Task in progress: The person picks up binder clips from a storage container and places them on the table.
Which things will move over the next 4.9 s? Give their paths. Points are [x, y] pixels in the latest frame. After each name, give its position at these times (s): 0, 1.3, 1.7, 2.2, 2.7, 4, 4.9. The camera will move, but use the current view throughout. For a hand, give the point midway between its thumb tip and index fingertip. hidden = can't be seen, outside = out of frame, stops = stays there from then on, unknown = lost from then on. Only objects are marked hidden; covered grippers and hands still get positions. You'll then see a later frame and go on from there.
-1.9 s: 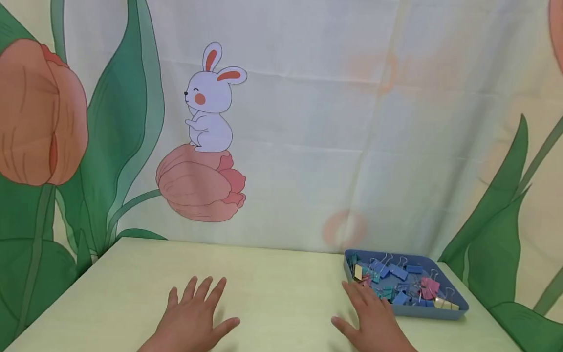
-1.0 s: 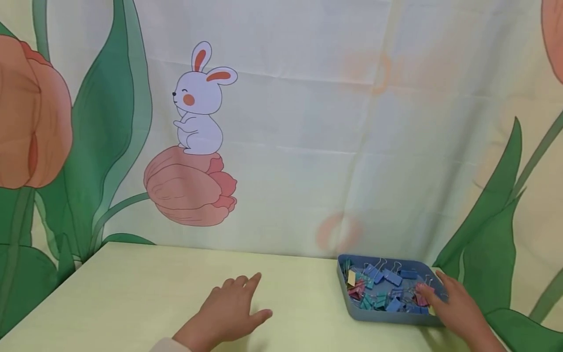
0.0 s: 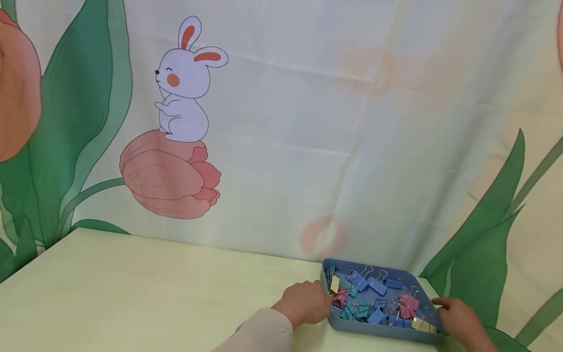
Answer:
blue plastic tray: [381, 300] [324, 307] [294, 311] [258, 324] [240, 341] [237, 346] [237, 346]
yellow binder clip: [334, 284] [334, 284] [334, 284] [334, 284] [334, 284] [334, 284] [177, 312]
left hand: [313, 283] [260, 288] [232, 295] [191, 318] [167, 339] [183, 301] [173, 286]
right hand: [412, 291] [360, 304] [337, 308] [310, 323] [298, 341] stops

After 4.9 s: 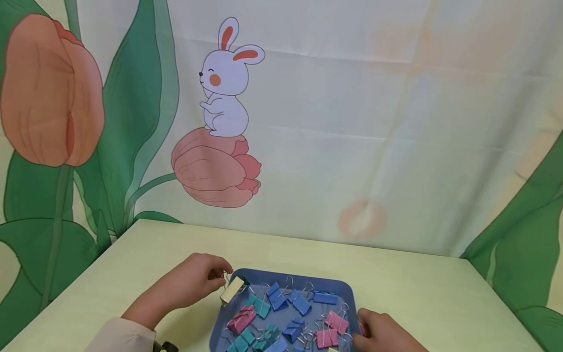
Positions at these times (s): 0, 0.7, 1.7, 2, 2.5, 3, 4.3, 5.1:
yellow binder clip: [232, 290] [207, 292] [212, 312] stops
left hand: [228, 268] [207, 268] [204, 294] [203, 294] [215, 270] [228, 254] [251, 273] unknown

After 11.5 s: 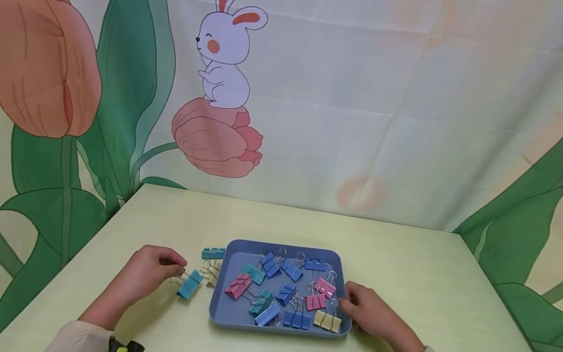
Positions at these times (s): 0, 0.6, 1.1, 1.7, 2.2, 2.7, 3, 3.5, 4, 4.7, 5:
teal binder clip: [190, 285] [198, 276] [204, 274] stops
left hand: [190, 258] [197, 251] [200, 251] [206, 246] [218, 247] [233, 258] [240, 262] [248, 268] [249, 273] [247, 269] [245, 267]

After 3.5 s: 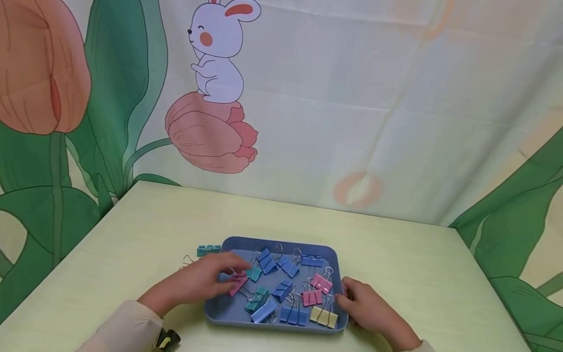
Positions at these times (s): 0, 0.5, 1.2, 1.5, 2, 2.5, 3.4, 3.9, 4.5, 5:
pink binder clip: [237, 284] [238, 285] [237, 284] [236, 284] [227, 273] [213, 269] [187, 282] [183, 287] [184, 294] [188, 292]
left hand: [243, 266] [245, 270] [243, 266] [240, 264] [230, 255] [216, 249] [196, 261] [194, 268] [196, 275] [203, 278]

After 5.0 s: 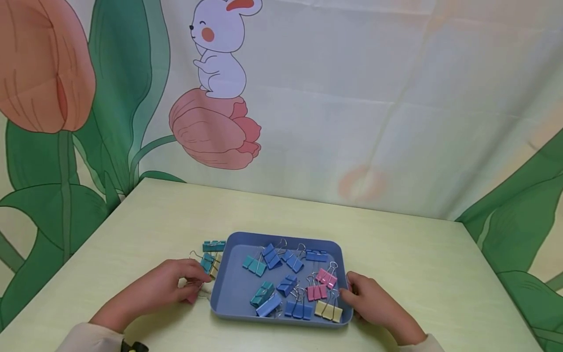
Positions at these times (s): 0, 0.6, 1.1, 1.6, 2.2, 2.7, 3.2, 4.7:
left hand: [208, 273] [209, 272] [211, 267] [228, 271] [251, 271] [269, 278] [276, 280] [269, 273]

